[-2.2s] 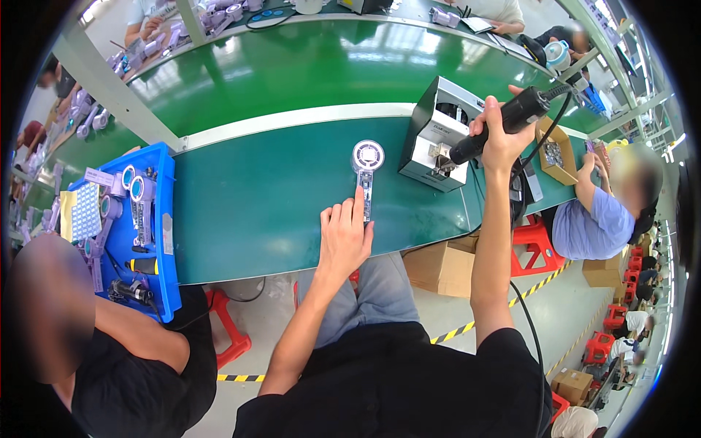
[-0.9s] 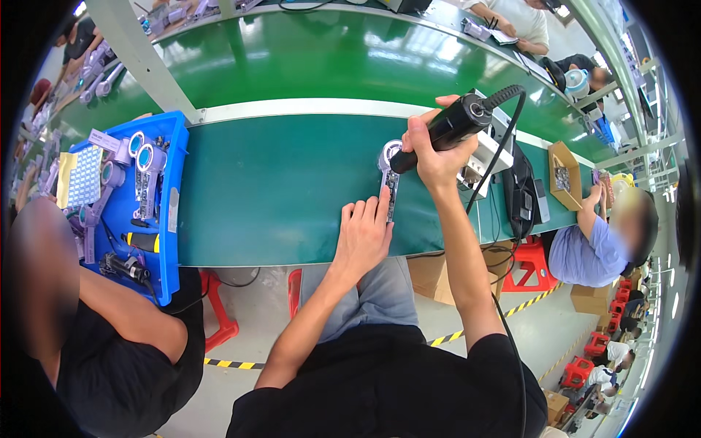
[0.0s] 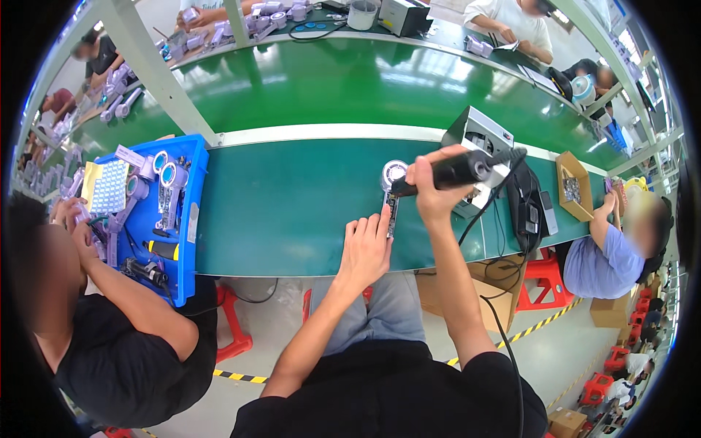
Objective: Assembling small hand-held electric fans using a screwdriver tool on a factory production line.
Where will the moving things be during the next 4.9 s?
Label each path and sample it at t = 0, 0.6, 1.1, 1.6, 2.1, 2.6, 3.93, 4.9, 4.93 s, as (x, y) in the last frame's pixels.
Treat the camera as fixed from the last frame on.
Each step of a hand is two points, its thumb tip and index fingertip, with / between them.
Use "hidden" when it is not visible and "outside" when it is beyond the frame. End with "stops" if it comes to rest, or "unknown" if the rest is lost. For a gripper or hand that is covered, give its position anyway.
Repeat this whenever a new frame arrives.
black electric screwdriver: (441, 175) (513, 226) (559, 209) (532, 161) (510, 148) (485, 194) (468, 207) (460, 212) (462, 213)
left hand: (389, 241)/(386, 206) (391, 239)/(387, 209) (396, 242)/(400, 215) (396, 246)/(406, 224) (396, 245)/(406, 226) (398, 241)/(406, 227) (398, 243)/(405, 225) (406, 246)/(412, 227) (406, 247)/(412, 228)
right hand: (418, 160)/(444, 151) (525, 206)/(535, 210) (587, 204)/(588, 210) (527, 135)/(549, 129) (503, 118)/(515, 112) (473, 181)/(489, 157) (445, 219)/(457, 191) (448, 228)/(453, 197) (450, 227)/(454, 197)

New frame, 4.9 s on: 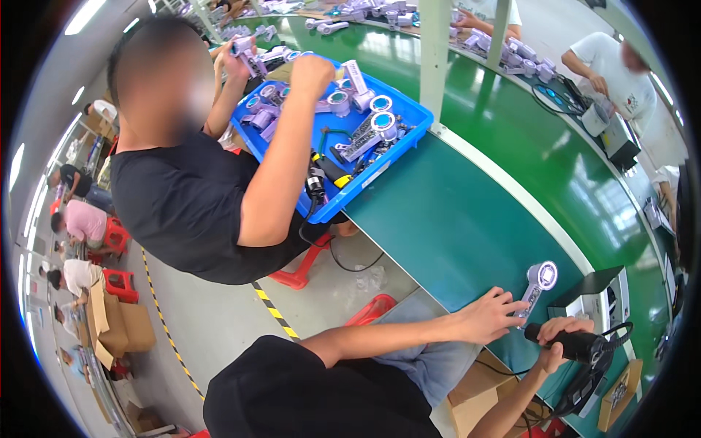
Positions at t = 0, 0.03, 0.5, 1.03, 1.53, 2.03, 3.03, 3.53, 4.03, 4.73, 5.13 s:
black electric screwdriver: (567, 342) (568, 343) (573, 338) (576, 346) (623, 341) (622, 329) (558, 349) (550, 344) (550, 337) (560, 369) (552, 380)
lilac hand-held fan: (535, 290) (535, 292) (530, 283) (528, 289) (528, 289) (530, 289) (531, 285) (530, 288) (530, 289) (556, 177) (629, 201)
left hand: (504, 333)/(521, 324) (503, 334)/(521, 324) (501, 329)/(520, 319) (499, 330)/(521, 320) (500, 330)/(526, 314) (500, 329)/(525, 313) (502, 325)/(526, 310) (502, 326)/(525, 312) (501, 324)/(519, 312) (546, 208)/(556, 193) (603, 41)/(606, 17)
right hand: (554, 346)/(571, 327) (555, 347)/(572, 328) (562, 339)/(576, 323) (580, 336)/(596, 328) (635, 319)/(645, 321) (637, 306)/(642, 305) (542, 326)/(567, 325) (529, 323)/(554, 320) (527, 310)/(550, 312) (560, 353)/(572, 359) (554, 362)/(567, 371)

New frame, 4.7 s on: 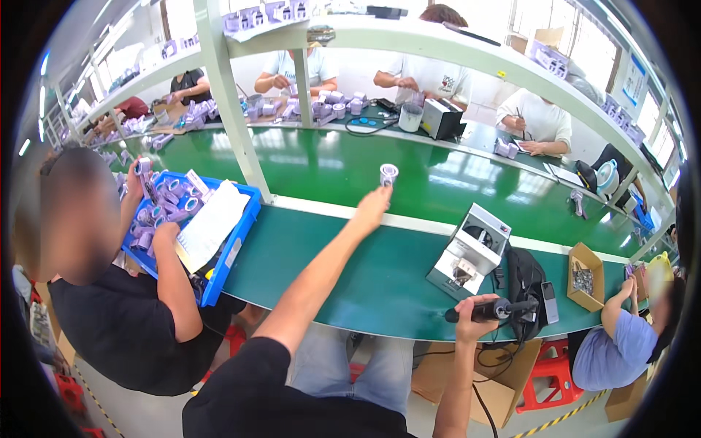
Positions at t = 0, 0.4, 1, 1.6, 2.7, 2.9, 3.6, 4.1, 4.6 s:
black electric screwdriver: (480, 312) (483, 325) (488, 311) (482, 311) (476, 303) (480, 302) (518, 279) (507, 245) (469, 254)
lilac hand-held fan: (387, 184) (400, 158) stops
lilac hand-held fan: hidden hidden hidden hidden (382, 158) (380, 258) (376, 264) (386, 277) (393, 280)
lilac hand-held fan: hidden hidden hidden hidden (341, 157) (355, 256) (354, 263) stops
lilac hand-held fan: hidden hidden hidden hidden (298, 148) (331, 248) (334, 260) stops
lilac hand-held fan: hidden hidden hidden hidden (272, 137) (313, 234) (318, 249) stops
left hand: (395, 212)/(398, 196) (355, 66)/(350, 47) (322, 21)/(284, 12) (317, 18)/(288, 17) (344, 206)/(305, 167) (361, 289)/(337, 265) (366, 292)/(363, 270) (386, 307)/(384, 288) (395, 315)/(394, 291)
right hand: (468, 301)/(485, 299) (471, 311)/(491, 309) (482, 297)/(493, 295) (469, 298)/(486, 295) (451, 294)/(469, 290) (460, 291)/(475, 288) (509, 261)/(526, 256) (499, 224)/(512, 221) (461, 237)/(473, 231)

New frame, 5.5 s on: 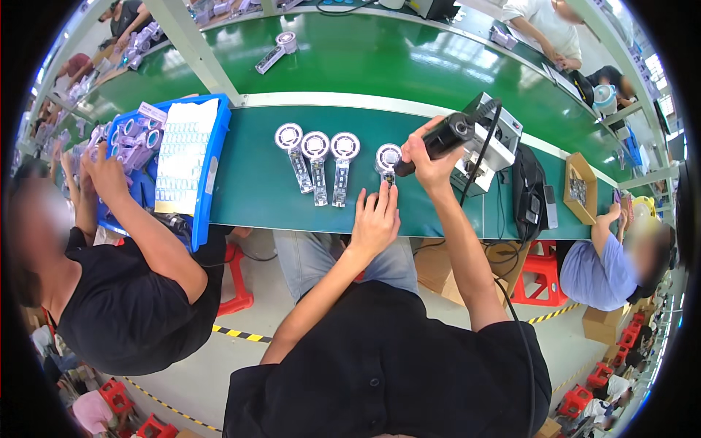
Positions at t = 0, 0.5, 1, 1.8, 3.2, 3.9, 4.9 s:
black electric screwdriver: (435, 143) (442, 149) (516, 142) (433, 137) (456, 136) (521, 147) (473, 166)
left hand: (394, 213)/(392, 186) (396, 214)/(394, 186) (393, 213)/(392, 186) (394, 212)/(393, 185) (387, 215)/(396, 184) (405, 203)/(409, 185) (405, 201)/(411, 188)
right hand: (406, 137)/(423, 124) (415, 139)/(437, 124) (510, 116)/(536, 107) (401, 131)/(434, 99) (427, 128)/(464, 101) (511, 125)/(563, 119) (458, 153)/(512, 130)

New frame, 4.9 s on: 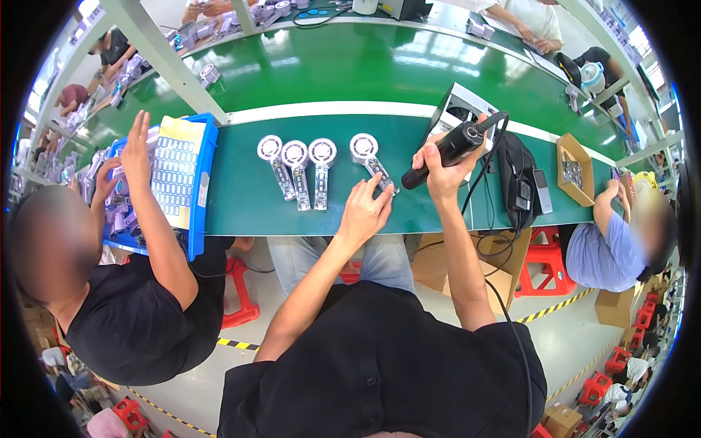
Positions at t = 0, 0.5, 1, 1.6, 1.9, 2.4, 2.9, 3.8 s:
black electric screwdriver: (444, 155) (435, 166) (436, 161) (507, 132) (492, 129) (487, 124) (433, 158) (517, 144)
right hand: (426, 144)/(480, 115) (413, 164)/(461, 126) (415, 159)/(460, 123) (493, 110)/(537, 95) (482, 107)/(522, 89) (474, 100)/(509, 80) (407, 151)/(450, 114) (502, 118)/(551, 111)

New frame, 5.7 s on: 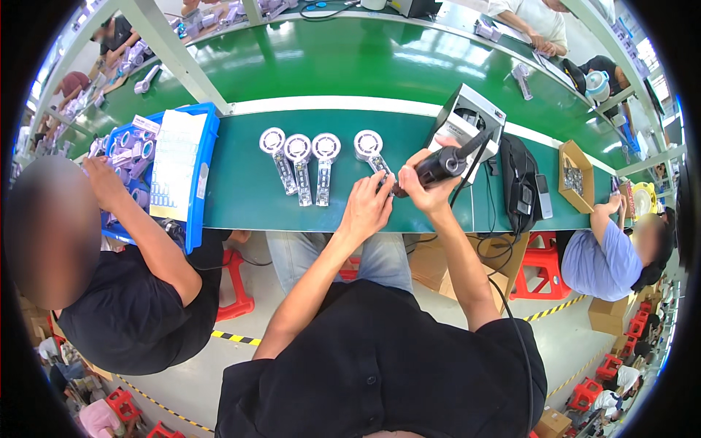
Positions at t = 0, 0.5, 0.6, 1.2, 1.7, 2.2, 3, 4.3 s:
black electric screwdriver: (432, 171) (429, 177) (433, 178) (471, 205) (469, 191) (477, 201) (491, 125) (427, 144)
lilac hand-held fan: (376, 160) (377, 156) (379, 156) (376, 67) stops
lilac hand-held fan: (324, 166) (324, 166) (324, 166) (324, 166) (324, 166) (324, 166) (384, 177) (386, 178)
left hand: (389, 199)/(392, 177) (391, 199)/(392, 176) (392, 196)/(393, 175) (380, 119)/(370, 93) (380, 158)/(370, 135) (375, 159)/(362, 132) (386, 207)/(386, 184) (388, 209)/(389, 184)
right hand: (401, 166)/(435, 134) (392, 175)/(426, 145) (398, 174)/(439, 146) (457, 190)/(486, 184) (452, 174)/(468, 171) (467, 184)/(477, 182) (516, 99)/(486, 99) (442, 149)/(414, 125)

